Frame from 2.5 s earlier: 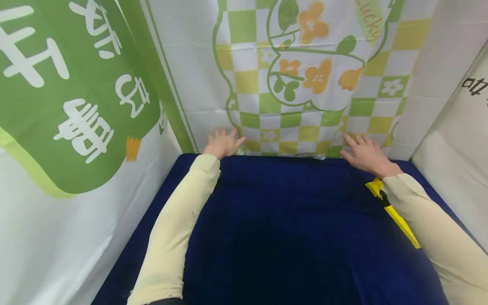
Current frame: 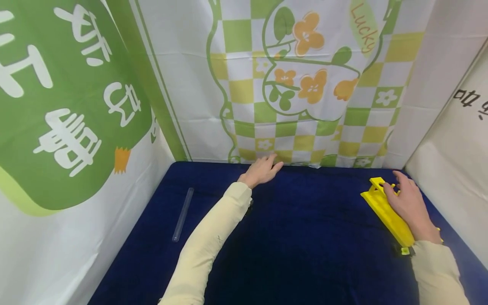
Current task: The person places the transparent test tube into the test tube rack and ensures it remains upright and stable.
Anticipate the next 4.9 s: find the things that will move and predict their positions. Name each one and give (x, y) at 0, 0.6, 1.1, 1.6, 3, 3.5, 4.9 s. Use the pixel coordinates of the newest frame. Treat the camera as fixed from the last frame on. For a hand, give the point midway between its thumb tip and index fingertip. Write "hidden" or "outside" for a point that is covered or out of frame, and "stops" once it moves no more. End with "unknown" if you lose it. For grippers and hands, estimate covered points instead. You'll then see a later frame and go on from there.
left hand: (273, 159) (279, 160) (284, 163) (285, 164) (286, 167) (289, 168) (298, 179)
right hand: (379, 176) (386, 182) (401, 189) (413, 198) (406, 209) (396, 211) (396, 210)

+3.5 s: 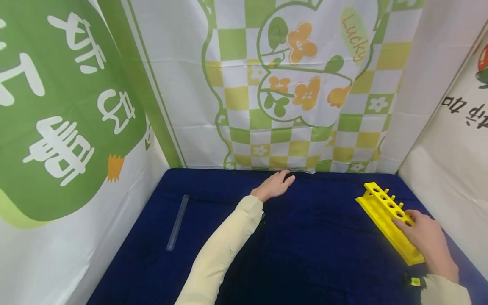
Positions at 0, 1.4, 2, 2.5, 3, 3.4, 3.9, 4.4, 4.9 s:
yellow test tube rack: (391, 222) (389, 221) (385, 220) (379, 215) (373, 213) (372, 214) (367, 213) (359, 210) (354, 210)
left hand: (284, 173) (294, 184) (299, 186) (300, 184) (301, 183) (305, 183) stops
right hand: (391, 215) (390, 214) (385, 213) (379, 209) (373, 206) (371, 207) (364, 205) (357, 203) (352, 203)

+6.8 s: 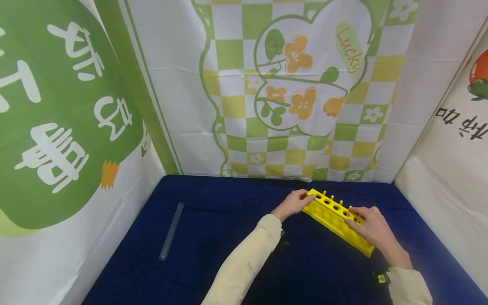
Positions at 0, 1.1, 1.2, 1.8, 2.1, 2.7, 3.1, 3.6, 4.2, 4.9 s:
yellow test tube rack: (339, 220) (336, 218) (335, 218) (335, 216) (334, 215) (335, 213) (332, 211) (330, 211) stops
left hand: (306, 194) (303, 200) (303, 200) (301, 200) (299, 199) (298, 198) (296, 197) (294, 197) stops
right hand: (337, 214) (339, 213) (340, 212) (345, 210) (350, 208) stops

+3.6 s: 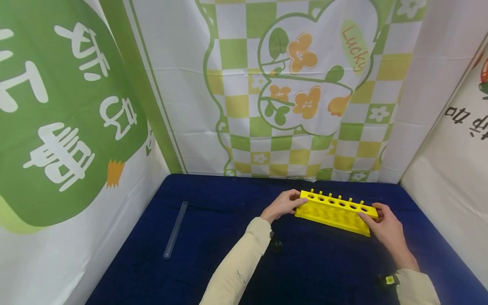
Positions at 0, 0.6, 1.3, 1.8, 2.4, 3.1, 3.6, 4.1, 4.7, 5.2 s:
yellow test tube rack: (335, 212) (333, 212) (332, 213) (330, 212) (327, 212) (326, 211) (322, 211) (320, 210) stops
left hand: (298, 197) (297, 198) (295, 199) (293, 200) (291, 199) (289, 199) (286, 200) (284, 200) stops
right hand: (357, 208) (356, 208) (353, 208) (351, 208) (349, 207) (346, 205) (343, 205) (340, 204) stops

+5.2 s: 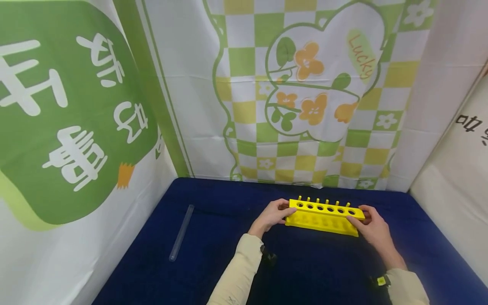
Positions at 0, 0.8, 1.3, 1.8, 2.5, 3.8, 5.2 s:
yellow test tube rack: (323, 217) (321, 216) (319, 216) (318, 216) (317, 216) (316, 216) (312, 215)
left hand: (287, 206) (285, 206) (283, 206) (282, 206) (281, 206) (279, 205) (276, 205)
right hand: (344, 210) (341, 211) (339, 210) (338, 210) (337, 209) (335, 208) (332, 207)

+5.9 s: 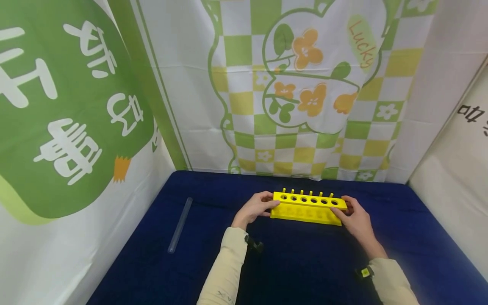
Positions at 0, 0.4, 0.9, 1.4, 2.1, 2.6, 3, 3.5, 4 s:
yellow test tube rack: (307, 208) (306, 208) (304, 208) (303, 208) (298, 207) (295, 206) (292, 205) (292, 204) (288, 203)
left hand: (272, 198) (270, 198) (268, 198) (267, 198) (263, 197) (259, 196) (257, 196) (256, 195) (252, 194)
right hand: (328, 200) (326, 200) (324, 201) (323, 201) (318, 199) (314, 199) (312, 198) (311, 197) (307, 196)

